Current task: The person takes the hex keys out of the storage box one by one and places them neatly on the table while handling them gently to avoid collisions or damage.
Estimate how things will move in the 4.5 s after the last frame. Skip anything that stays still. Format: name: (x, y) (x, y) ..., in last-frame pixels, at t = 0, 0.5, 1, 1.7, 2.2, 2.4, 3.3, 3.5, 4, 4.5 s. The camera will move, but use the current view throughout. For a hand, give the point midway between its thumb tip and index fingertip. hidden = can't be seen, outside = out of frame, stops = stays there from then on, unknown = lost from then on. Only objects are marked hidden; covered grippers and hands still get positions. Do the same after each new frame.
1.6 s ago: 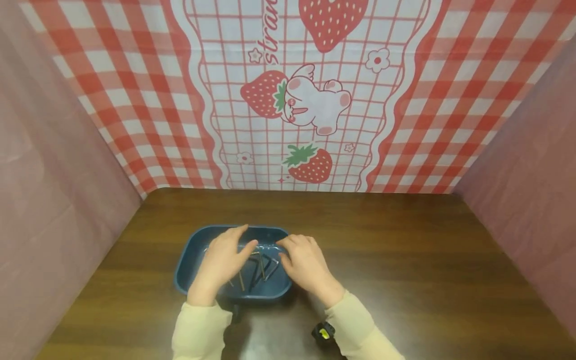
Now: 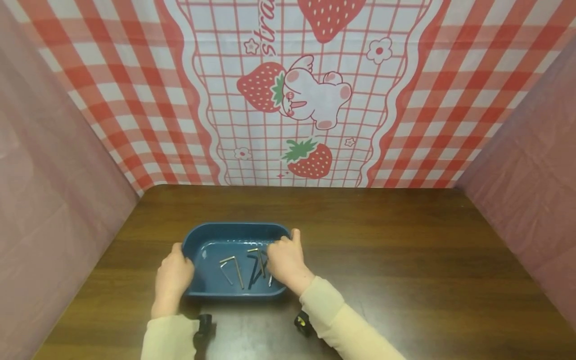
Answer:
small silver hex key: (270, 281) (267, 270) (264, 259) (289, 241) (310, 237) (315, 241) (317, 250) (315, 250) stops
right hand: (279, 258) (269, 255) (269, 248) (296, 227) (313, 226) (317, 229) (316, 238) stops

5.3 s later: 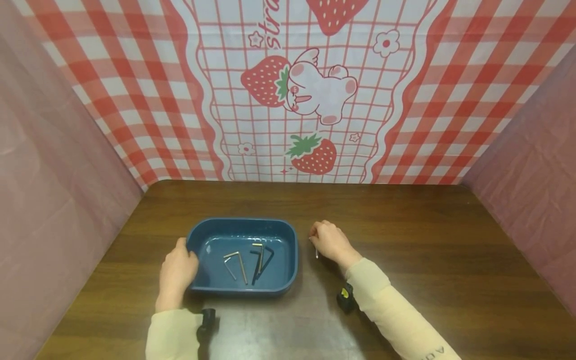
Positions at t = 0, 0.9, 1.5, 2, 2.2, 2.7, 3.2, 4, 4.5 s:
black hex key: (268, 259) (268, 259) (268, 259) (268, 259) (268, 259) (264, 266) (265, 267) stops
right hand: (315, 236) (299, 223) (275, 234) (274, 246) (276, 246) (276, 250) (277, 248) (275, 250) (272, 245)

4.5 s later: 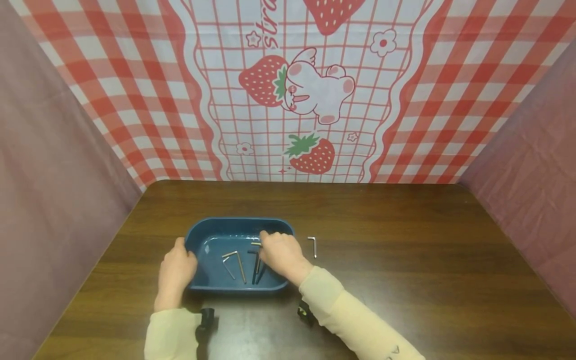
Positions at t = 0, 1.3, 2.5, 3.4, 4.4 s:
black hex key: (263, 270) (261, 258) (271, 246) (302, 230) (325, 245)
right hand: (270, 244) (268, 242) (280, 231) (304, 219) (325, 231)

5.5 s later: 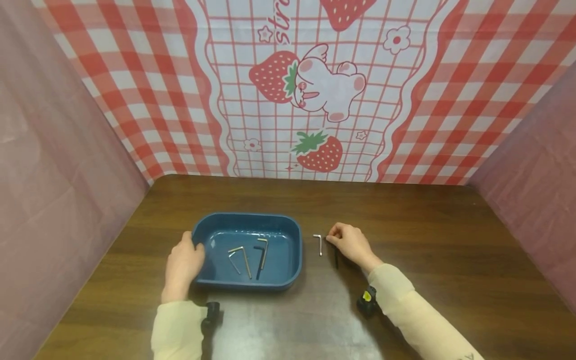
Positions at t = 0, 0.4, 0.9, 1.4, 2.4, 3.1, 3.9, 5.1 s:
right hand: (333, 236) (333, 236) (334, 236) (334, 236) (317, 220) (280, 224) (266, 240) (272, 244)

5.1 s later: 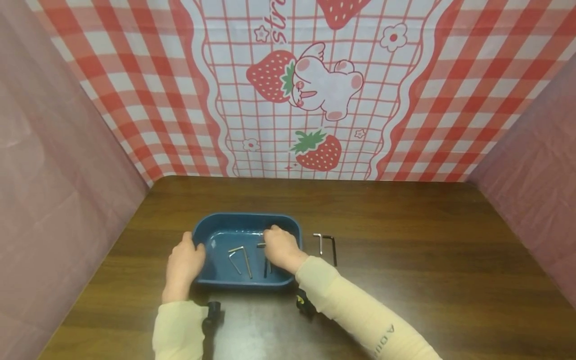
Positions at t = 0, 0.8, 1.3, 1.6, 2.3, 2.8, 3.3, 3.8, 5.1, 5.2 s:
long gold-toned hex key: (269, 257) (271, 265) (271, 265) (270, 264) (261, 247) (263, 241) (267, 243) (273, 241) (327, 224) (330, 225)
right hand: (273, 243) (273, 246) (271, 242) (269, 241) (260, 239) (261, 236) (267, 233) (277, 229) (334, 213) (337, 214)

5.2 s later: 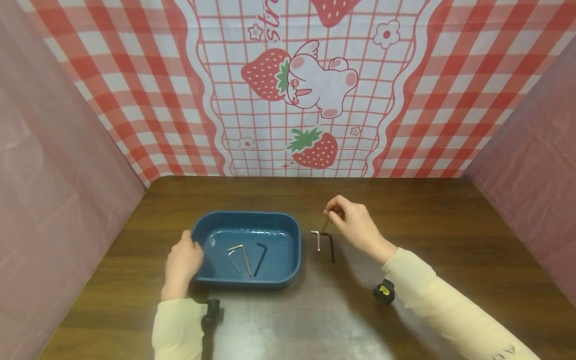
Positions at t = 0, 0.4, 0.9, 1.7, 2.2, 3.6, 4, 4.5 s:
long gold-toned hex key: (327, 222) (342, 230) (348, 240) (343, 242) stops
right hand: (333, 210) (341, 217) (345, 227) (342, 227) stops

